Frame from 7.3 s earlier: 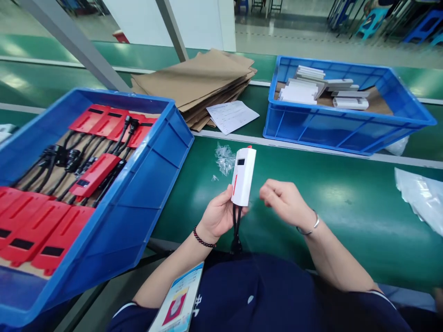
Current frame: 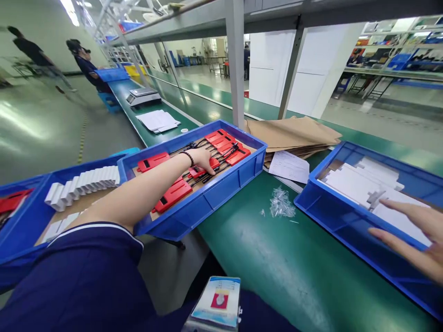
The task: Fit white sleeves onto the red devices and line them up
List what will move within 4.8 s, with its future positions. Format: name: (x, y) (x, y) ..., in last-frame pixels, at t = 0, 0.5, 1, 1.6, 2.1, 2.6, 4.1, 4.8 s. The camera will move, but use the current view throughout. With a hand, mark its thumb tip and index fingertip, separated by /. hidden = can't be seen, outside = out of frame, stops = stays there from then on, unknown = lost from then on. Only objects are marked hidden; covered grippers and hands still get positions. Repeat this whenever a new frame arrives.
red device with black cables: (203, 168) (229, 214) (266, 215) (278, 221) (293, 244) (295, 246) (350, 244) outside
left hand: (218, 173)/(211, 161) (240, 213)/(242, 206) (261, 209)/(282, 208) (288, 234)/(286, 224) (300, 268)/(304, 244) (303, 271)/(303, 248) (361, 241)/(365, 233) (411, 217)/(419, 211)

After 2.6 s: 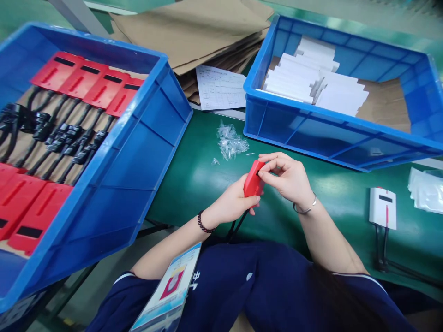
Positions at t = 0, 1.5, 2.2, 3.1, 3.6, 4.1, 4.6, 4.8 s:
red device with black cables: (253, 181) (302, 153) (405, 187) (366, 172) (347, 165) (336, 156) (342, 155) (375, 153)
white sleeve front half with window: hidden hidden (383, 81) (257, 154) (270, 169) (265, 172) (264, 172) (269, 178)
plain white sleeve back half: hidden hidden (380, 84) (257, 154) (270, 169) (265, 172) (264, 172) (271, 179)
left hand: (265, 199)/(262, 177) (313, 145)/(315, 133) (350, 97)/(357, 86) (239, 149)/(266, 148) (245, 163)/(275, 161) (244, 165)/(270, 164) (243, 165)/(268, 163) (262, 176)/(271, 166)
right hand: (259, 173)/(261, 175) (283, 193)/(268, 193) (335, 186)/(328, 181) unknown

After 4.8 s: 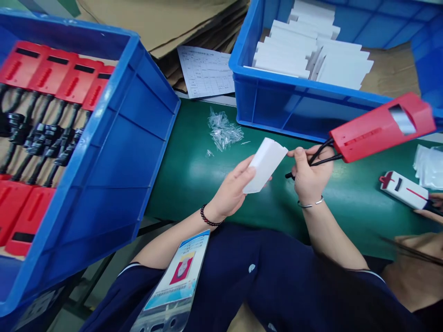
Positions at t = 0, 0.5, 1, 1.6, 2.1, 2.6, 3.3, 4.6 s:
red device with black cables: (381, 128) (346, 132) (320, 135) (325, 140) (293, 140) (286, 137) (282, 144) (239, 152)
white sleeve front half with window: (264, 165) (263, 166) (261, 165) (266, 159) (257, 190) (255, 195) (261, 189) (244, 170)
plain white sleeve back half: (265, 166) (265, 171) (262, 171) (266, 167) (259, 195) (257, 200) (261, 206) (240, 172)
left hand: (255, 163)/(265, 152) (263, 186)/(260, 164) (253, 176)/(242, 165) (248, 164)/(247, 163) (263, 196)/(268, 188) (266, 208)/(274, 186) (254, 200)/(268, 188) (217, 154)/(253, 155)
right hand: (294, 149)/(304, 155) (279, 170)/(287, 163) (284, 167)/(284, 170) (287, 165)/(286, 164) (276, 178)/(275, 181) (270, 182)/(267, 184) (275, 191)/(275, 196) (253, 184)/(254, 171)

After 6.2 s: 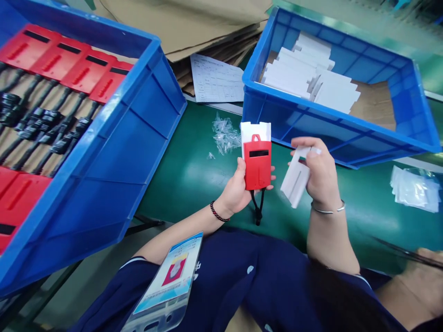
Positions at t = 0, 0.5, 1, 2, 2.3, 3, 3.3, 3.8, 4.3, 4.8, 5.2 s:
red device with black cables: (258, 164) (246, 148) (244, 153) (248, 147) (242, 156) (257, 164) (256, 165) (263, 166) (263, 166) (274, 179) (263, 169)
white sleeve front half with window: (297, 177) (274, 220) (275, 228) (276, 227) (276, 231) (254, 167) (255, 166) (264, 166) (263, 166) (276, 179) (263, 169)
plain white sleeve back half: (255, 141) (231, 126) (235, 146) (249, 166) (238, 159) (254, 168) (255, 168) (261, 168) (262, 168) (270, 179) (263, 170)
left hand: (239, 154)/(269, 158) (229, 148)/(259, 142) (224, 150)/(254, 147) (233, 157)/(260, 154) (219, 150)/(256, 150) (242, 151)/(267, 144) (243, 153)/(271, 153) (243, 151)/(277, 153) (267, 171)/(274, 154) (276, 198)/(279, 173) (255, 176)/(259, 169)
right hand: (298, 154)/(291, 150) (260, 197)/(259, 201) (255, 202)/(258, 211) (254, 199)/(260, 209) (253, 204)/(257, 214) (245, 142)/(258, 128) (259, 206)/(257, 144) (260, 197)/(264, 143) (260, 202)/(260, 146) (278, 156)/(273, 160) (285, 152)/(279, 158)

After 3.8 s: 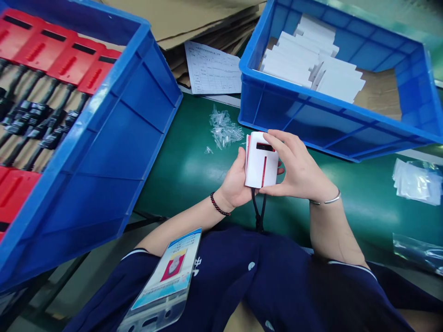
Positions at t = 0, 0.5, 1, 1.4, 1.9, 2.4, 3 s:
red device with black cables: (262, 160) (262, 160) (273, 173) (262, 163) (252, 163) (264, 167) (258, 167)
white sleeve front half with window: (262, 160) (262, 160) (275, 173) (262, 163) (252, 163) (264, 167) (258, 167)
plain white sleeve back half: (260, 162) (260, 162) (269, 173) (262, 165) (254, 164) (264, 169) (258, 169)
left hand: (241, 145)/(276, 147) (265, 165)/(273, 148) (275, 193)/(279, 167) (254, 170)/(258, 164) (250, 173)/(251, 168) (262, 179)/(257, 173) (265, 187)/(261, 171)
right hand: (258, 192)/(263, 135) (259, 197)/(259, 139) (277, 149)/(272, 154) (284, 144)/(278, 152) (255, 177)/(269, 182) (279, 158)/(271, 168) (263, 182)/(265, 186)

